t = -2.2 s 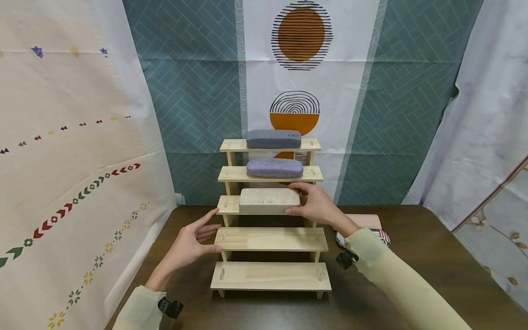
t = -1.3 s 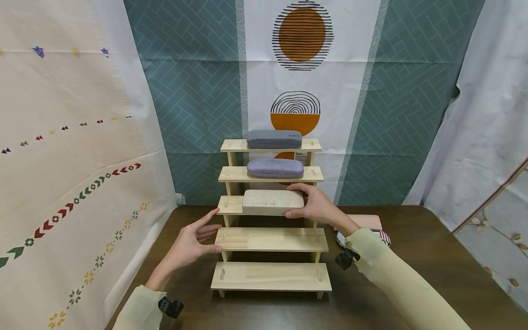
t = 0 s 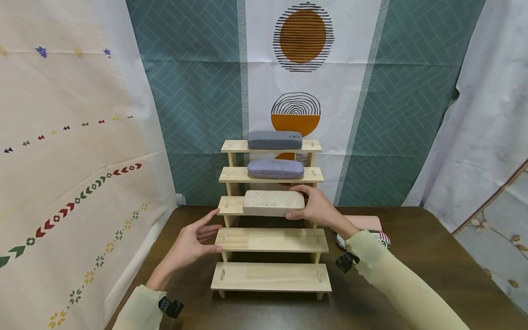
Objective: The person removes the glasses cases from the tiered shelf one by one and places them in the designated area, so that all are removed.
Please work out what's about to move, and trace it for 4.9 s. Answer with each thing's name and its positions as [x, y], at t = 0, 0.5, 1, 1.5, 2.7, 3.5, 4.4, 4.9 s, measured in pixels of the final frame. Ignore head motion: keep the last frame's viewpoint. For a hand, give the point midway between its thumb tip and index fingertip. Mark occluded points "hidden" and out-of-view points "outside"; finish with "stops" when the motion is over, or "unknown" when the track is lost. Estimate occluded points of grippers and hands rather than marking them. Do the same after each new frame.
beige glasses case: [274, 204] [273, 203] [275, 203] [281, 206] [331, 222] [381, 243] [380, 261] [377, 261]
right hand: [285, 202] [285, 200] [289, 201] [295, 204] [347, 223] [396, 242] [393, 259] [390, 258]

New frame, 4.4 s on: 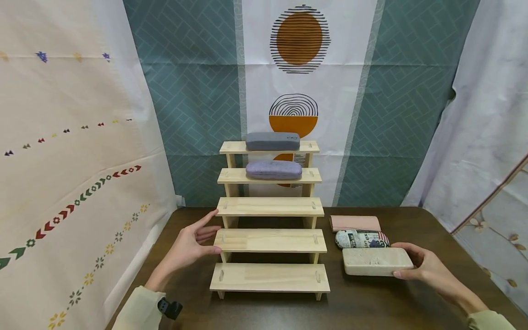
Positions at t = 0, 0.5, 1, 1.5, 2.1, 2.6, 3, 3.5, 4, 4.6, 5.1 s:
beige glasses case: [378, 261] [375, 261] [376, 263] [375, 262] [374, 262] [372, 261] [372, 261] [372, 261] [366, 262] stops
right hand: [391, 259] [388, 258] [387, 259] [387, 261] [385, 261] [385, 262] [385, 261] [385, 260] [387, 247] [339, 204] [302, 175]

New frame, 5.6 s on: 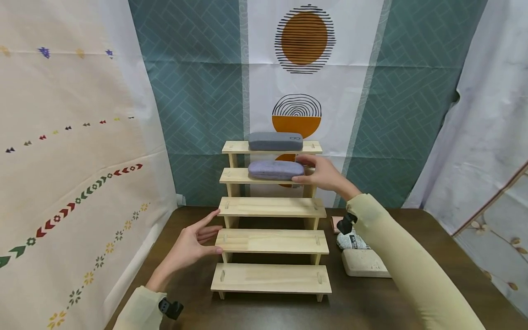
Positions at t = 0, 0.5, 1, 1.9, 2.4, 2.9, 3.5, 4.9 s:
purple glasses case: [276, 170] [277, 170] [278, 170] [278, 170] [278, 171] [279, 172] [281, 172] [304, 188]
right hand: [291, 169] [286, 171] [289, 170] [287, 171] [287, 172] [288, 171] [290, 170] [316, 188]

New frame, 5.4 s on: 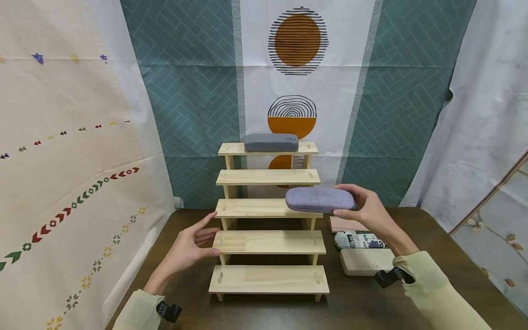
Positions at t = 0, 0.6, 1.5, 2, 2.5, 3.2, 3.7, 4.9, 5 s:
purple glasses case: [320, 200] [346, 217] [381, 257] [389, 276] [389, 285] [387, 287] stops
right hand: [332, 200] [360, 219] [396, 256] [402, 273] [401, 280] [398, 283] stops

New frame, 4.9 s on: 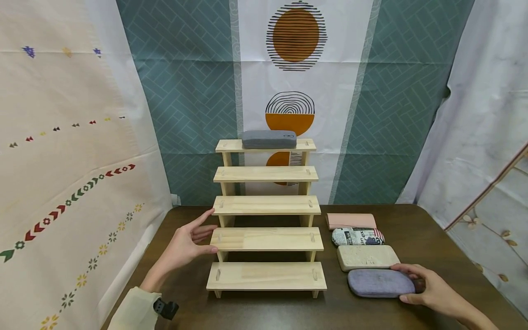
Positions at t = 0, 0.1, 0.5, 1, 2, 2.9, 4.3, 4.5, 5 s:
right hand: [394, 282] [395, 282] [396, 282] [396, 282] [388, 245] [328, 180] [286, 138] stops

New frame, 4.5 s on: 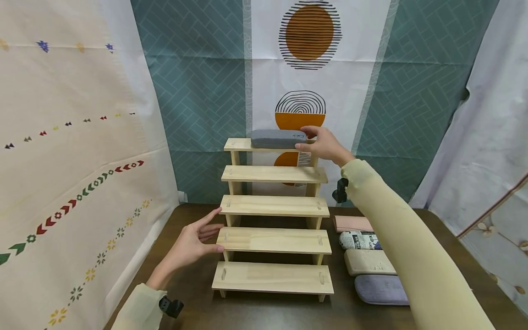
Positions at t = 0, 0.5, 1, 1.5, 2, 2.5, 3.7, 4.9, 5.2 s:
gray glasses case: [279, 139] [281, 139] [280, 140] [280, 139] [283, 140] [287, 144] [305, 170] [355, 209] [370, 219]
right hand: [296, 138] [298, 138] [291, 139] [289, 140] [291, 140] [297, 142] [317, 168] [366, 211] [381, 218]

